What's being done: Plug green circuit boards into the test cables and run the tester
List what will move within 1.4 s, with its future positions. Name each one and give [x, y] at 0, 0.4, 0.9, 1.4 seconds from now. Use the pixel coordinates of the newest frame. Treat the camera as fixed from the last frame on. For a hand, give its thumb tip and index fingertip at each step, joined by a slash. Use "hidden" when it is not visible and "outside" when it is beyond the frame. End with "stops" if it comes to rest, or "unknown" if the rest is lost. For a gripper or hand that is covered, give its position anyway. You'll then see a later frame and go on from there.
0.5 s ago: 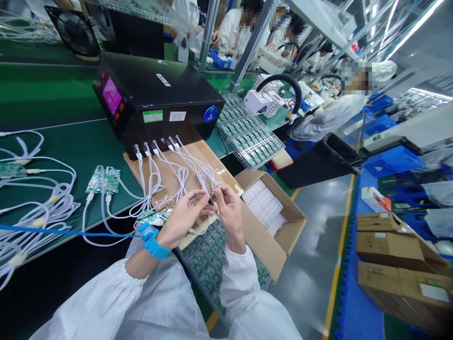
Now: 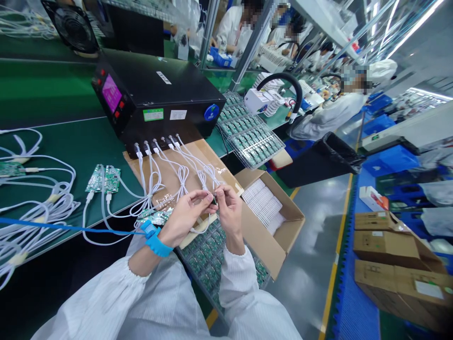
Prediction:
left hand: [217, 193]/[212, 194] [219, 194]/[214, 195] [214, 185]/[212, 191] [203, 175]/[200, 176]
right hand: [218, 189]/[215, 193] [216, 192]/[214, 196] [220, 214]/[224, 198] [228, 213]/[223, 207]

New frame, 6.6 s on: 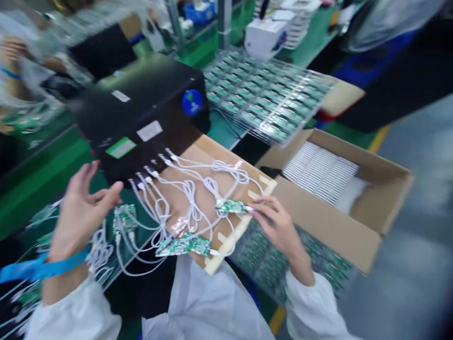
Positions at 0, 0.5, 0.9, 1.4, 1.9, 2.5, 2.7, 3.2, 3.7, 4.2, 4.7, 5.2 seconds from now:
green circuit board: [231, 207] [232, 203] [236, 198] [238, 200] [234, 195] [232, 196] stops
white test cable: [237, 174] [242, 173] [244, 173] [244, 173] [241, 170] [223, 164] [222, 164] [222, 164] [223, 164] [240, 171] stops
right hand: [255, 212]/[248, 207] [259, 210]/[249, 204] [260, 205]/[250, 198] [264, 205]/[252, 199] [259, 204]/[251, 197] [232, 190]/[224, 191] [229, 191]/[223, 194] [225, 190]/[223, 193] [224, 190]/[223, 192] [252, 206]/[248, 197] [257, 207]/[250, 204] [258, 206]/[250, 203]

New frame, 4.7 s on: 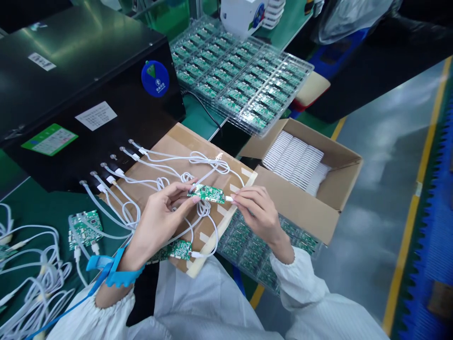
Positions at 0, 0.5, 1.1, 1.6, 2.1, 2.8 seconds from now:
green circuit board: [208, 194] [206, 194] [203, 194] [204, 195] [199, 191] [193, 186]
white test cable: [218, 165] [218, 166] [217, 165] [199, 157] stops
left hand: [204, 198]/[197, 190] [199, 199]/[192, 191] [197, 200]/[192, 190] [207, 204]/[197, 184] [208, 196]/[204, 184] [202, 194]/[204, 184]
right hand: [237, 202]/[229, 200] [238, 201]/[229, 200] [232, 200]/[225, 195] [200, 190]/[190, 194] [202, 187]/[193, 190] [194, 185]/[193, 188]

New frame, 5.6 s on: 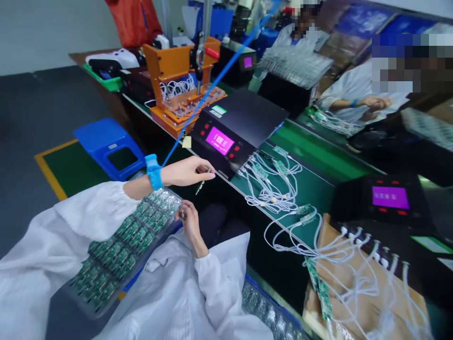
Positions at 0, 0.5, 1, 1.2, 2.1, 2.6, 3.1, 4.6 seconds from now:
green circuit board: [201, 185] [258, 123] hidden hidden hidden hidden hidden hidden
green circuit board: [183, 214] [278, 229] [386, 298] outside outside outside outside outside
left hand: [218, 177]/[216, 176] [264, 125]/[256, 121] [421, 269]/[385, 242] outside/[444, 332] outside outside outside outside
right hand: [183, 202]/[180, 202] [284, 227]/[265, 209] [400, 314]/[384, 297] outside/[436, 336] outside outside outside outside

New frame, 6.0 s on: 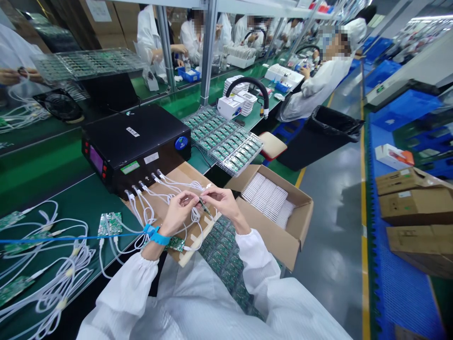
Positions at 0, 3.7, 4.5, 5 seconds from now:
green circuit board: [203, 204] hidden [185, 220] [185, 220]
left hand: [202, 196]/[198, 198] outside outside outside
right hand: [202, 198]/[201, 196] outside [125, 328]/[121, 331] [136, 308]/[138, 310]

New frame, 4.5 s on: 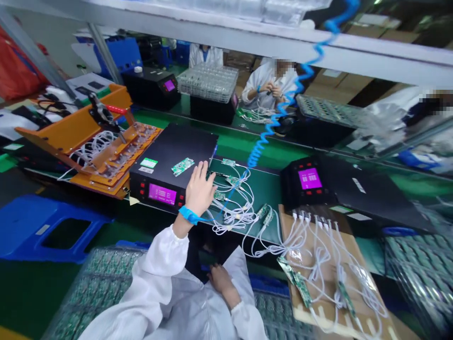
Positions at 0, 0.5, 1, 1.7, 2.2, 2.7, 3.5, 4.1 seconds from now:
left hand: [215, 185]/[214, 174] [214, 181]/[214, 178] [215, 184]/[213, 187] [209, 200]/[212, 191] [213, 182]/[208, 191] [217, 171]/[215, 164] [207, 174]/[215, 165] [209, 174]/[216, 166]
right hand: [216, 273]/[209, 269] [213, 265]/[211, 266] [211, 266]/[206, 267] [211, 265]/[209, 266] [211, 266]/[205, 267] [211, 266]/[205, 268] [211, 265]/[208, 266] [225, 240]/[230, 232]

